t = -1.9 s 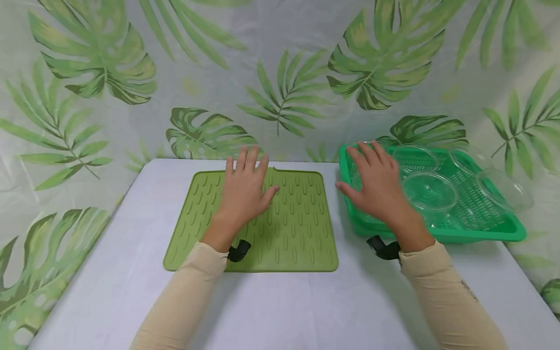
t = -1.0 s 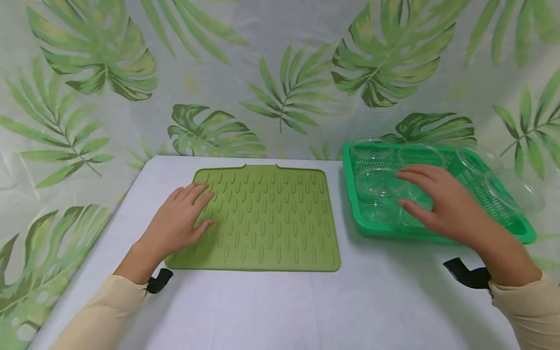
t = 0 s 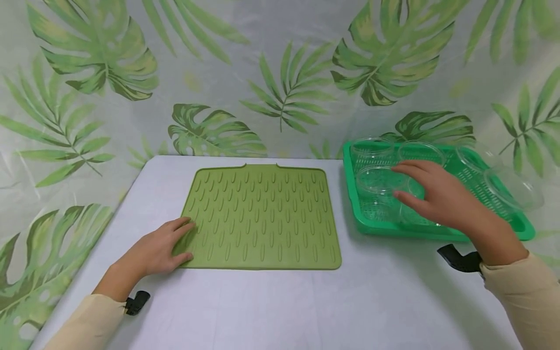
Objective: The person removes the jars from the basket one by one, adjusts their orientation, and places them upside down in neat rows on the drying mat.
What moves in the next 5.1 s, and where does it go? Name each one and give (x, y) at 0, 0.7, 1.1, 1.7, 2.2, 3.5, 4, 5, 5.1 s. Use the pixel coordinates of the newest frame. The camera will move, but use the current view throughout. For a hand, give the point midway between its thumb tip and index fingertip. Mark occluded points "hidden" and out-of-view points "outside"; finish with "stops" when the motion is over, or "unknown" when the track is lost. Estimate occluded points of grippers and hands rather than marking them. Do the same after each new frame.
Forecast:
clear plastic jar: (378, 192) (378, 192) (378, 192) (381, 192) (384, 186) (407, 157) (409, 154) (389, 155) (388, 155)
right hand: (395, 184) (380, 176) (377, 180) (383, 181) (385, 174) (418, 143) (420, 141) (396, 145) (395, 146)

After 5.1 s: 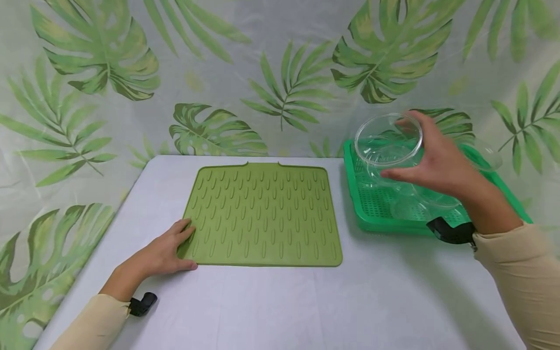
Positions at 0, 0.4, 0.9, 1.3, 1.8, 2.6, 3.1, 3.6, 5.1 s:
clear plastic jar: (386, 154) (372, 156) (357, 163) (349, 164) (341, 167) (320, 170) (311, 174) (292, 179) (282, 183)
left hand: (201, 244) (202, 244) (202, 244) (201, 244) (203, 241) (238, 188) (268, 177) (278, 171) (271, 179)
right hand: (394, 144) (375, 149) (353, 157) (348, 162) (339, 164) (321, 168) (308, 172) (291, 179) (286, 185)

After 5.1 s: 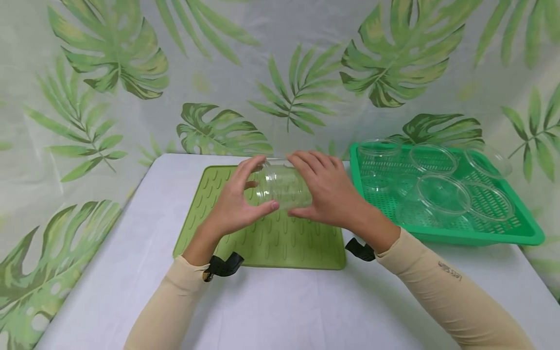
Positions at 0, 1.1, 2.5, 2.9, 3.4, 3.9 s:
clear plastic jar: (288, 185) (284, 185) (285, 171) (288, 173) (286, 171) (284, 170)
left hand: (277, 181) (261, 176) (263, 171) (268, 179) (268, 190) (218, 215)
right hand: (292, 187) (308, 179) (319, 156) (316, 154) (296, 164) (296, 162)

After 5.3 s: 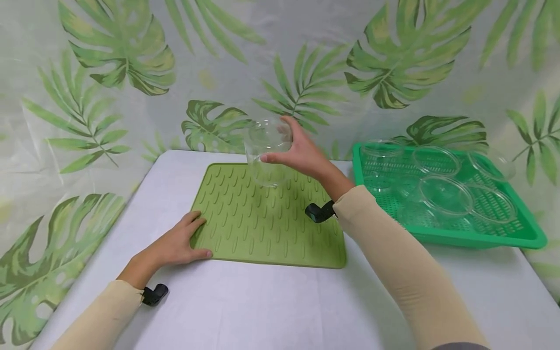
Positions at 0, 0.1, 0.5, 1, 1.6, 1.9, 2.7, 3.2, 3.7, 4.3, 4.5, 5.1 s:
clear plastic jar: (268, 153) (266, 153) (262, 156) (252, 157) (239, 158) (236, 160) (227, 164) (223, 167) (222, 168) stops
right hand: (274, 136) (271, 136) (270, 141) (260, 144) (248, 147) (243, 148) (238, 152) (234, 156) unknown

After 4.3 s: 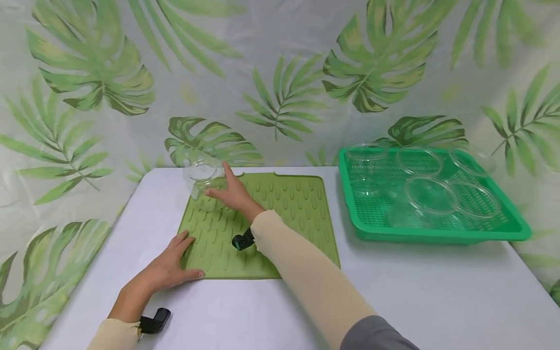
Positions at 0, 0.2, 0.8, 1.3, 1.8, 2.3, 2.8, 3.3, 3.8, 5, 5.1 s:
clear plastic jar: (365, 171) (365, 171) (365, 171) (365, 171) (365, 171) (365, 171) (365, 171) (365, 171) (365, 169) (383, 140) (391, 142)
right hand: (220, 175) (222, 176) (234, 169) (259, 179) (343, 174) (405, 156) (405, 148) (380, 142) (374, 151) (393, 128) (399, 131)

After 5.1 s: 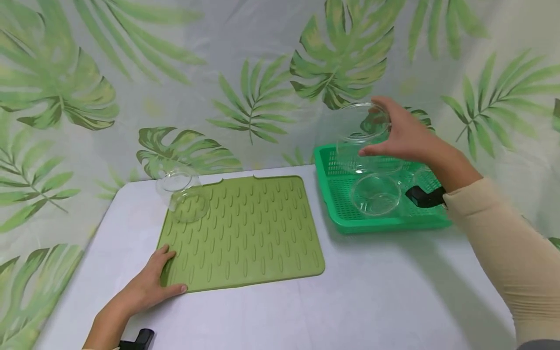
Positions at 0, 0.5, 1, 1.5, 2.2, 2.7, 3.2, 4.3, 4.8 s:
clear plastic jar: (360, 137) (385, 153) (383, 153) (377, 153) (327, 172) (314, 181) (299, 181) (271, 195) (271, 196)
left hand: (188, 267) (187, 266) (187, 265) (187, 265) (187, 265) (186, 265) (192, 221) (261, 193) (261, 194)
right hand: (366, 125) (395, 147) (392, 148) (385, 146) (328, 167) (313, 177) (301, 178) (263, 197) (269, 196)

